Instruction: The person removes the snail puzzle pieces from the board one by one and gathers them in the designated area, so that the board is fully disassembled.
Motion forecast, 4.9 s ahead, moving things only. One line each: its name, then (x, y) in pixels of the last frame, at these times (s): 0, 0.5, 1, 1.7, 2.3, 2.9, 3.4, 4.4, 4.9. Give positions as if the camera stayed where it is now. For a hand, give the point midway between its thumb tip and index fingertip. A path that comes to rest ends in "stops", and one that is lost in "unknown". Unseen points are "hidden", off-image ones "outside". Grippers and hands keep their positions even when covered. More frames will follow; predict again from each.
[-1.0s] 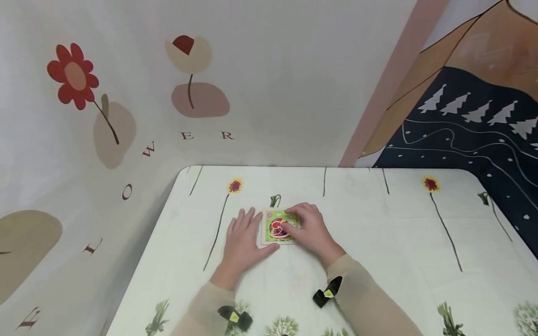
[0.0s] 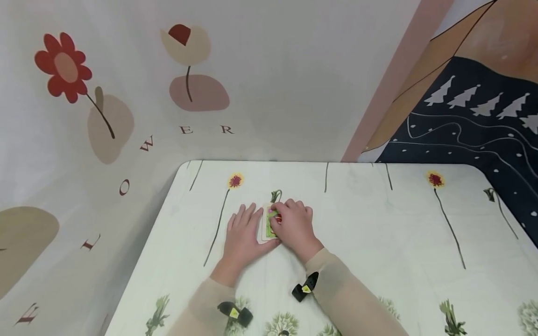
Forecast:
pink and green corner puzzle piece: (271, 211) (273, 211) (272, 210) (273, 210) (274, 211) (280, 212) (303, 211) (310, 210) (311, 207)
right hand: (264, 215) (264, 213) (263, 212) (265, 212) (265, 214) (274, 215) (297, 213) (305, 210) (300, 205)

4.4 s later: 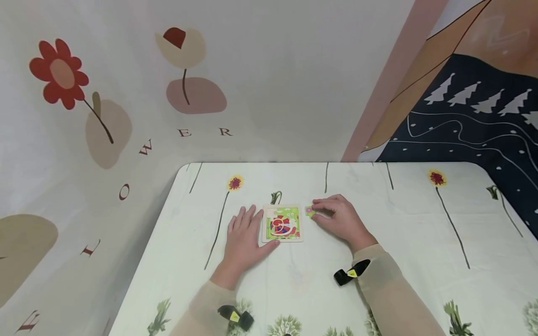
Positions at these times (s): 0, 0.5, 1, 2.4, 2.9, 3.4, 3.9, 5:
green edge puzzle piece with red tab: (283, 213) (283, 213) (283, 213) (283, 213) (281, 213) (281, 212) (288, 211) (309, 203)
right hand: (305, 211) (300, 206) (284, 215) (275, 217) (276, 216) (273, 216) (275, 213) (300, 206)

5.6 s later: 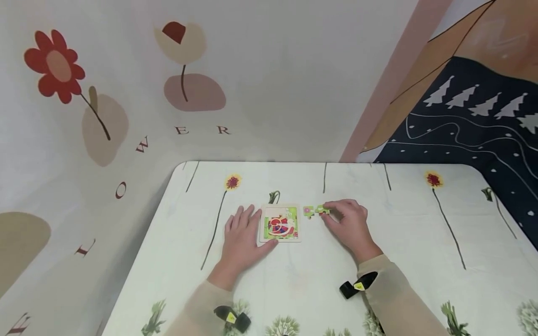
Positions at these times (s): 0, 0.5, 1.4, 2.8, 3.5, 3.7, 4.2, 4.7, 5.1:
green corner puzzle piece: (292, 212) (292, 212) (292, 212) (291, 212) (290, 211) (290, 212) (293, 209) (313, 202) (324, 204)
right hand: (315, 212) (315, 212) (310, 207) (284, 213) (281, 213) (280, 213) (282, 212) (302, 205) (315, 207)

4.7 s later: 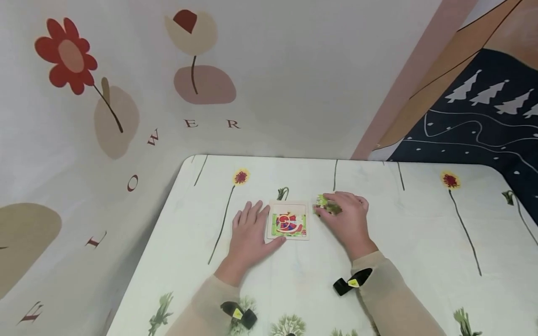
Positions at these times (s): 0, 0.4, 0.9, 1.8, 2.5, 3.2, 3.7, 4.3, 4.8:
green corner puzzle piece: (323, 201) (334, 203) (349, 207) stops
right hand: (312, 203) (325, 205) (340, 210) (341, 212) (342, 214) (309, 212) (273, 216) (272, 219) (270, 219)

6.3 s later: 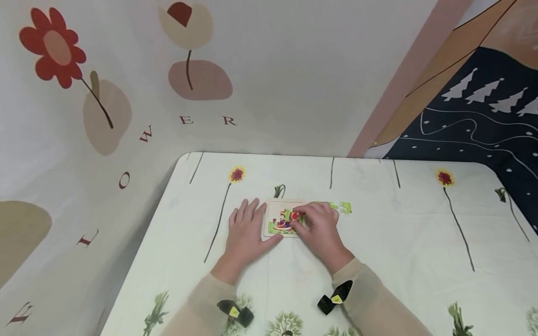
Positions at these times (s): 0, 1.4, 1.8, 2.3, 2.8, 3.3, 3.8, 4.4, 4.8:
green and red edge puzzle piece: (293, 216) (318, 222) stops
right hand: (284, 218) (311, 225) (304, 217) (288, 213) (276, 213) stops

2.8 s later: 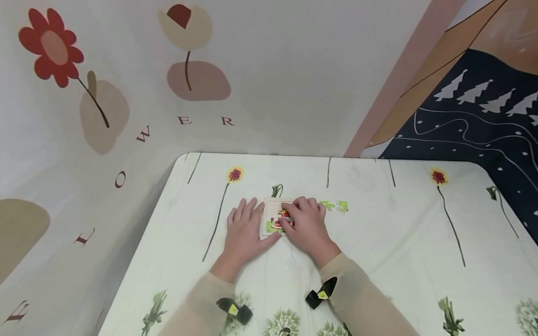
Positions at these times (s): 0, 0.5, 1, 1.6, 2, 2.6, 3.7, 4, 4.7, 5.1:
red snail-shell puzzle piece: (283, 215) (285, 214) (285, 215) (286, 214) (286, 212) (285, 214) (286, 214) (289, 213) (313, 217) (324, 219)
right hand: (273, 212) (274, 213) (274, 213) (273, 214) (274, 214) (273, 215) (277, 214) (282, 212) (307, 219) (319, 221)

